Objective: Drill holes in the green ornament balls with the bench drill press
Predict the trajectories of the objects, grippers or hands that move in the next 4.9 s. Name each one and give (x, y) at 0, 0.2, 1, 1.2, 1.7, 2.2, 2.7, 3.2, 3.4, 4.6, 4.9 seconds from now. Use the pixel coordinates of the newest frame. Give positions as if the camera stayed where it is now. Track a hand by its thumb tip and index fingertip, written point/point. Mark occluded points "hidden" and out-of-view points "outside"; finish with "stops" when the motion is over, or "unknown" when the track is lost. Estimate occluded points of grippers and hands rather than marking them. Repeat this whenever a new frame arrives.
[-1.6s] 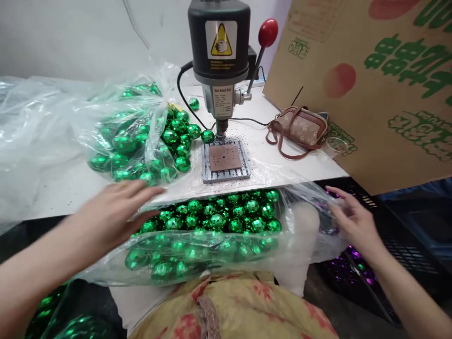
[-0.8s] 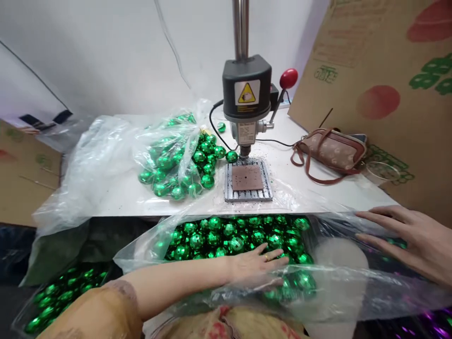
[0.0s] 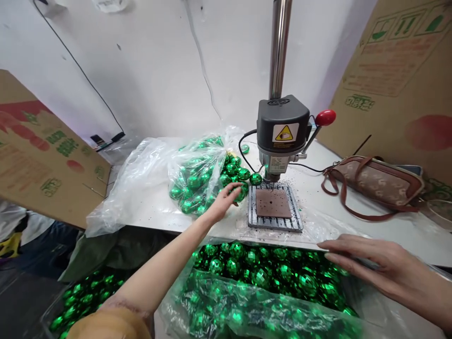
drill press lever with red knob: (325, 118) (325, 118) (322, 116) (322, 117) (324, 118) (327, 115) (327, 116) (326, 131) (330, 154) (328, 143) (324, 137)
green faceted ornament ball: (241, 191) (244, 189) (263, 188) (267, 192) (270, 193) (269, 193) (275, 196) (273, 196) (272, 195) (271, 195) (249, 260)
left hand: (240, 188)/(243, 186) (239, 176)/(246, 177) (265, 186)/(258, 182) (270, 194)/(263, 186) (273, 199)/(268, 186) (273, 198)/(265, 187) (279, 200)/(271, 189) (278, 200)/(270, 190) (278, 200)/(271, 190) (277, 197)/(268, 190) (251, 270)/(251, 253)
right hand: (332, 256)/(316, 248) (335, 227)/(325, 223) (314, 106)/(310, 106) (316, 106)/(313, 105) (316, 107)/(312, 107) (313, 108)/(311, 106) (321, 94)/(317, 109) (314, 101)/(329, 139) (320, 125)/(327, 163) (313, 121)/(319, 152) (313, 113)/(322, 141)

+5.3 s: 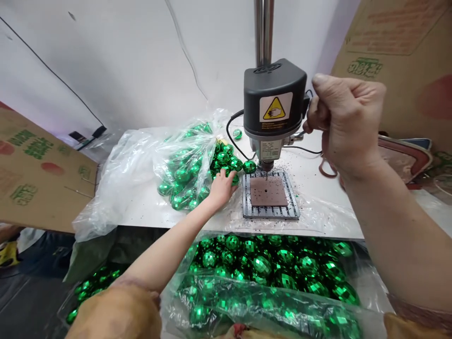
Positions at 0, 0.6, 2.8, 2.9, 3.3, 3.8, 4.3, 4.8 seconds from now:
drill press lever with red knob: (325, 111) (327, 109) (332, 150) (331, 153) (326, 163) (328, 140) (329, 113) (330, 110)
green faceted ornament ball: (232, 177) (249, 179) (269, 184) (269, 184) (269, 184) (269, 183) (249, 252) hidden
left hand: (234, 186)/(237, 178) (244, 170)/(244, 171) (274, 191)/(264, 179) (275, 191)/(264, 179) (274, 191)/(263, 179) (275, 190)/(263, 179) (259, 261)/(254, 249) (245, 173)/(245, 163)
right hand: (311, 79)/(320, 118) (318, 68)/(322, 118) (318, 124)/(319, 162) unknown

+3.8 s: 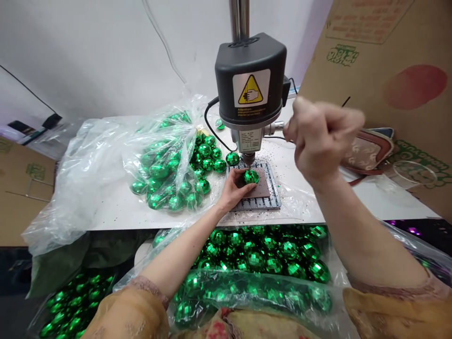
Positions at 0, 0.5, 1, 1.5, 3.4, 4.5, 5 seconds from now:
drill press lever with red knob: (307, 131) (310, 100) (311, 96) (312, 97) (306, 153) (314, 104) (307, 156)
green faceted ornament ball: (251, 177) (232, 248) hidden hidden hidden hidden hidden
green faceted ornament ball: (220, 167) (220, 167) (222, 162) (240, 173) (251, 177) stops
left hand: (257, 183)/(246, 172) (242, 255)/(238, 243) (227, 166)/(228, 156) (239, 171)/(236, 163) (255, 185)/(247, 171) stops

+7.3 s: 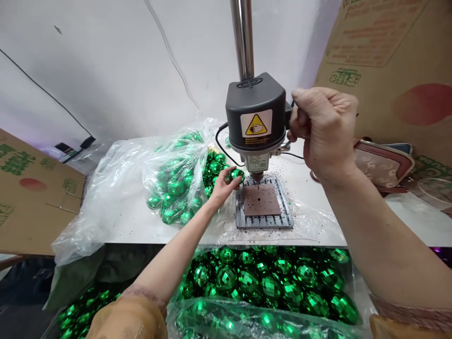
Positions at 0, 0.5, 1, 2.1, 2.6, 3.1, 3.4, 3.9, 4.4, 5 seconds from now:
drill press lever with red knob: (311, 118) (312, 119) (311, 118) hidden (313, 176) (314, 151) (315, 133) stops
green faceted ornament ball: (237, 176) (251, 188) (257, 192) (261, 194) (261, 195) (261, 194) (257, 211) hidden hidden hidden
green faceted ornament ball: (215, 203) (215, 203) (215, 203) (215, 203) (215, 203) (215, 203) (215, 203) (215, 203) (231, 190) (253, 190)
left hand: (242, 175)/(237, 167) (252, 188)/(248, 178) (261, 199)/(254, 184) (266, 201)/(257, 187) (265, 201)/(257, 187) (266, 201)/(257, 187) (267, 218)/(257, 204) (266, 245)/(270, 236) (230, 186)/(232, 179) (258, 194)/(248, 183)

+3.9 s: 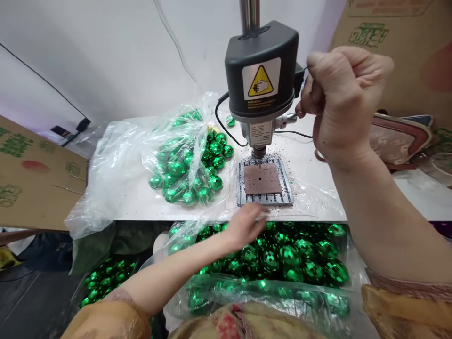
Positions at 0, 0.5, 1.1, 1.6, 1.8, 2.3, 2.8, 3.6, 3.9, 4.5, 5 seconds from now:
drill press lever with red knob: (325, 90) (326, 89) (327, 88) (327, 87) (329, 90) (326, 131) (321, 141) (328, 94) (326, 87) (325, 89) (328, 86)
green faceted ornament ball: (215, 184) (231, 167) (253, 168) (261, 172) (261, 172) (261, 172) (261, 171) (260, 171) (265, 226) hidden hidden
green faceted ornament ball: hidden hidden (222, 159) (222, 159) (222, 159) (222, 159) (222, 159) (222, 159) (222, 159) (218, 162) (234, 161)
left hand: (265, 220)/(269, 212) (229, 164)/(232, 157) (258, 172)/(248, 162) (267, 179)/(259, 165) (267, 177)/(258, 166) (268, 179)/(259, 165) (268, 178)/(259, 165) (267, 176)/(257, 166) (278, 239)/(270, 219) (226, 172)/(231, 166) (234, 162)/(234, 153)
right hand: (308, 59)/(317, 98) (311, 58)/(316, 99) (314, 48)/(317, 98) (311, 50)/(320, 98) (310, 55)/(319, 106) (311, 102)/(319, 141) (308, 124)/(321, 151) (309, 71)/(315, 110) (308, 56)/(321, 95) (305, 46)/(314, 101) (308, 41)/(313, 101)

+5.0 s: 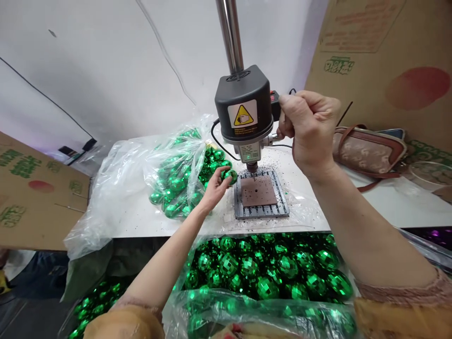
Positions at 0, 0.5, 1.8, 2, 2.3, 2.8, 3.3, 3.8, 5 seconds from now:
drill press lever with red knob: (297, 118) (298, 118) (299, 124) (304, 145) (305, 152) (301, 162) (303, 136) (298, 121) (300, 124)
green faceted ornament ball: (229, 176) (244, 187) (257, 184) (257, 184) (255, 184) (254, 185) (254, 185) (262, 253) hidden
green faceted ornament ball: hidden (224, 179) (224, 179) (224, 179) (224, 179) (224, 179) (224, 179) (224, 179) (248, 185)
left hand: (231, 176)/(231, 167) (238, 178)/(241, 174) (264, 189)/(254, 179) (264, 189)/(254, 179) (264, 189)/(254, 179) (264, 189)/(255, 179) (263, 189)/(252, 180) (278, 269)/(278, 252) (251, 185)/(246, 178)
right hand: (276, 89)/(288, 128) (280, 83)/(289, 127) (283, 93)/(294, 135) (286, 120)/(298, 152) (288, 133)/(301, 160) (286, 147)/(301, 168) (283, 116)/(293, 147) (282, 96)/(297, 129) (281, 92)/(293, 133)

